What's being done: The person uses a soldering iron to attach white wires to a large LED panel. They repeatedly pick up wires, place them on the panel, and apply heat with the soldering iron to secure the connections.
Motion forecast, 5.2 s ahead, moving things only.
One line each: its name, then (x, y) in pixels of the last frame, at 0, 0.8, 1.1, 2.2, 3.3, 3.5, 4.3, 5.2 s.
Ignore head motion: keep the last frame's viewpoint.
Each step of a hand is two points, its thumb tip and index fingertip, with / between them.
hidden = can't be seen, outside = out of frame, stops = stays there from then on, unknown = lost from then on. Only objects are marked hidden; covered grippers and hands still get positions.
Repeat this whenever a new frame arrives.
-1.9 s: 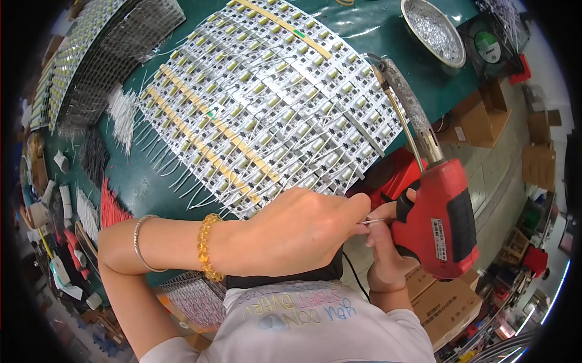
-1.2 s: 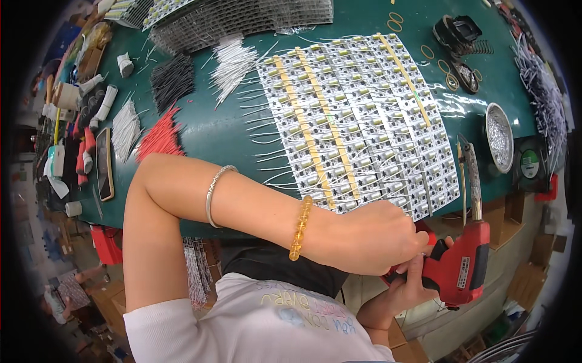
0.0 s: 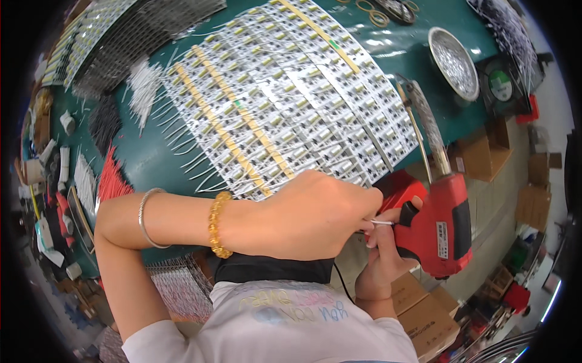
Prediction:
red soldering gun: (443, 213) (454, 238) (446, 228) (435, 230) (436, 234) (435, 233) (448, 239) (442, 241)
small bunch of white wires: (380, 222) (363, 131) (364, 131) (364, 131) (364, 130) (364, 129) (369, 124) (369, 140)
left hand: (360, 228)/(356, 221) (352, 137)/(346, 136) (354, 136)/(349, 133) (353, 134)/(345, 133) (353, 132)/(344, 131) (353, 132)/(344, 131) (355, 125)/(354, 120) (361, 146)/(350, 149)
right hand: (379, 224)/(411, 193) (437, 273)/(429, 220) (439, 265)/(420, 224) (422, 266)/(414, 224) (414, 266)/(416, 230) (413, 267)/(415, 229) (432, 270)/(422, 226) (433, 280)/(416, 237)

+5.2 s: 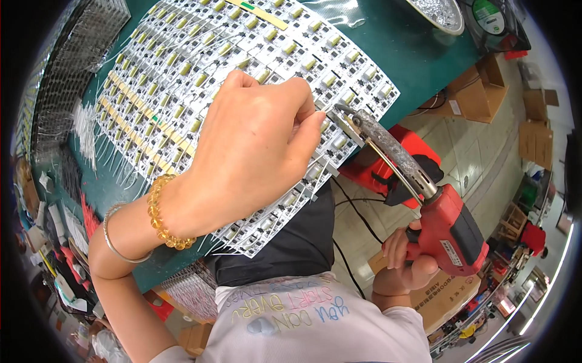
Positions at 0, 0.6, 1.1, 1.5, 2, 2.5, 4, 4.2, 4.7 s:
red soldering gun: (444, 219) (448, 227) (454, 227) (455, 229) (443, 222) (445, 227) (442, 228) stops
small bunch of white wires: (322, 111) (322, 109) (314, 101) (333, 120) (333, 117) (333, 118) (327, 117) stops
left hand: (314, 121)/(298, 129) (315, 118)/(297, 127) (302, 109)/(290, 116) (327, 128)/(309, 143) (326, 125)/(310, 140) (326, 127)/(310, 141) (317, 130)/(305, 139) stops
right hand: (436, 271)/(413, 213) (427, 278)/(411, 218) (428, 271)/(424, 211) (439, 277)/(420, 211) (427, 271)/(412, 219) (418, 276)/(417, 218) (420, 272)/(407, 229) (420, 272)/(404, 229) (416, 275)/(411, 216)

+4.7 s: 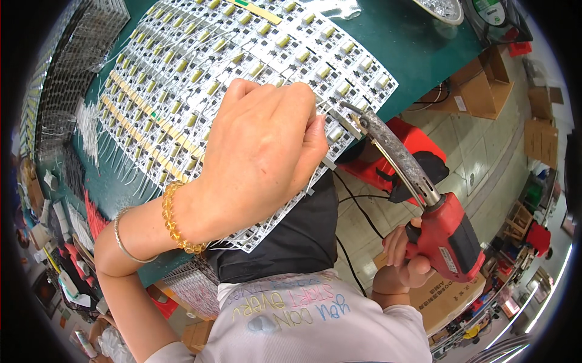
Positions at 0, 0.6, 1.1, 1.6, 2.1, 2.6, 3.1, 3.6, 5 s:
red soldering gun: (444, 227) (450, 237) (442, 231) (444, 234) (465, 207) (452, 188) (444, 200) (460, 241) (447, 240)
small bunch of white wires: (323, 110) (340, 121) (340, 122) (340, 122) hidden hidden hidden hidden hidden
single white wire: hidden hidden hidden hidden hidden hidden (81, 104) (359, 138) (352, 122)
left hand: (313, 122)/(300, 130) (324, 126)/(315, 132) unknown
right hand: (418, 273)/(414, 212) (434, 284)/(423, 217) (420, 277)/(411, 226) (421, 281)/(414, 215) (452, 249)/(436, 194) (440, 227)/(428, 175) (427, 238)/(416, 184) (436, 285)/(427, 219) (423, 281)/(417, 220)

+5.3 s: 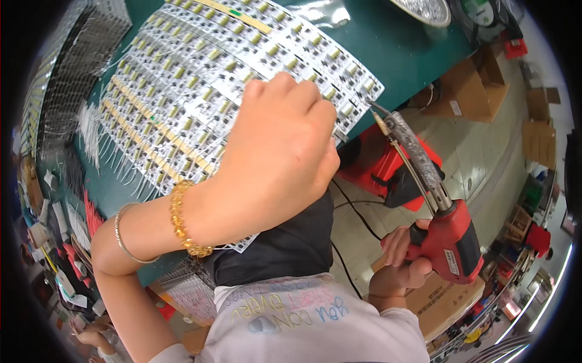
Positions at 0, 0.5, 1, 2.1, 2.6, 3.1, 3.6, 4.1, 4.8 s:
red soldering gun: (451, 232) (450, 147) (419, 113) (421, 143) (420, 138) (414, 130) (423, 123) (450, 103) hidden
large white LED panel: (232, 107) (225, 96) (234, 98) (229, 98) stops
few white wires: hidden hidden hidden hidden hidden hidden hidden (111, 53) outside
left hand: (321, 143)/(317, 140) (208, 143)/(193, 123) (170, 67)/(162, 46) (129, 75)/(123, 53) (90, 130)/(87, 126) (91, 129)/(86, 129) (69, 114)/(68, 111) (103, 68)/(100, 69) outside/(173, 2)
right hand: (423, 273)/(420, 210) (391, 147)/(389, 133) (378, 110)/(381, 103) (380, 111)/(375, 110) (382, 114)/(377, 112) (378, 107)/(376, 109) (385, 106)/(379, 98) (406, 111)/(398, 105) outside

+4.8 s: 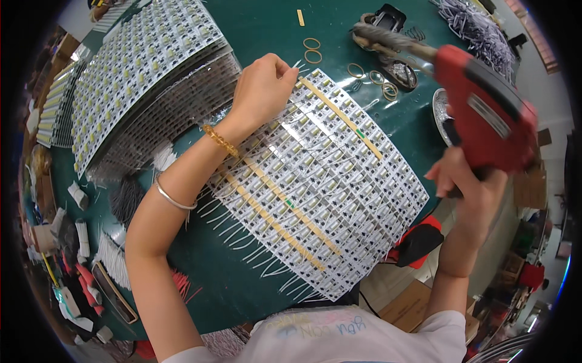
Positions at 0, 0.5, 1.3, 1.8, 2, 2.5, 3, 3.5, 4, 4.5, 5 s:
red soldering gun: (475, 95) (406, 82) (400, 91) (403, 93) (409, 91) (412, 99) (406, 102) (411, 102) (404, 102) stops
few white wires: (298, 67) (297, 74) (299, 76) (298, 76) (298, 75) (302, 81) stops
left hand: (293, 72)/(282, 77) (294, 80)/(284, 87) (294, 81)/(282, 87) (293, 82)/(283, 86) (293, 81)/(282, 87) (299, 87)/(289, 90) stops
right hand: (451, 147)/(452, 139) (408, 108)/(393, 112) (400, 119)/(395, 133) (402, 124)/(396, 131) (408, 121)/(395, 123) (411, 131)/(405, 135) (405, 133)/(400, 137) (404, 138)/(400, 138) stops

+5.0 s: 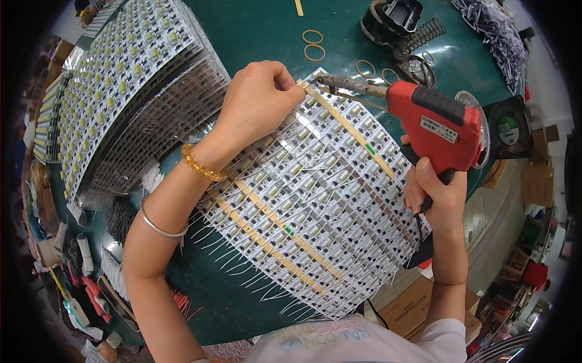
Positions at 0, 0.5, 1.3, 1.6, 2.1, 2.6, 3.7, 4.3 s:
red soldering gun: (424, 114) (430, 116) (516, 194) (525, 185) (441, 114) (432, 118) stops
right hand: (417, 157)/(412, 154) (420, 159)/(416, 155) (498, 209)/(499, 192) (508, 208)/(503, 181) (439, 152)/(420, 140) (428, 157)/(419, 146) (415, 170)/(414, 151) (419, 163)/(414, 149)

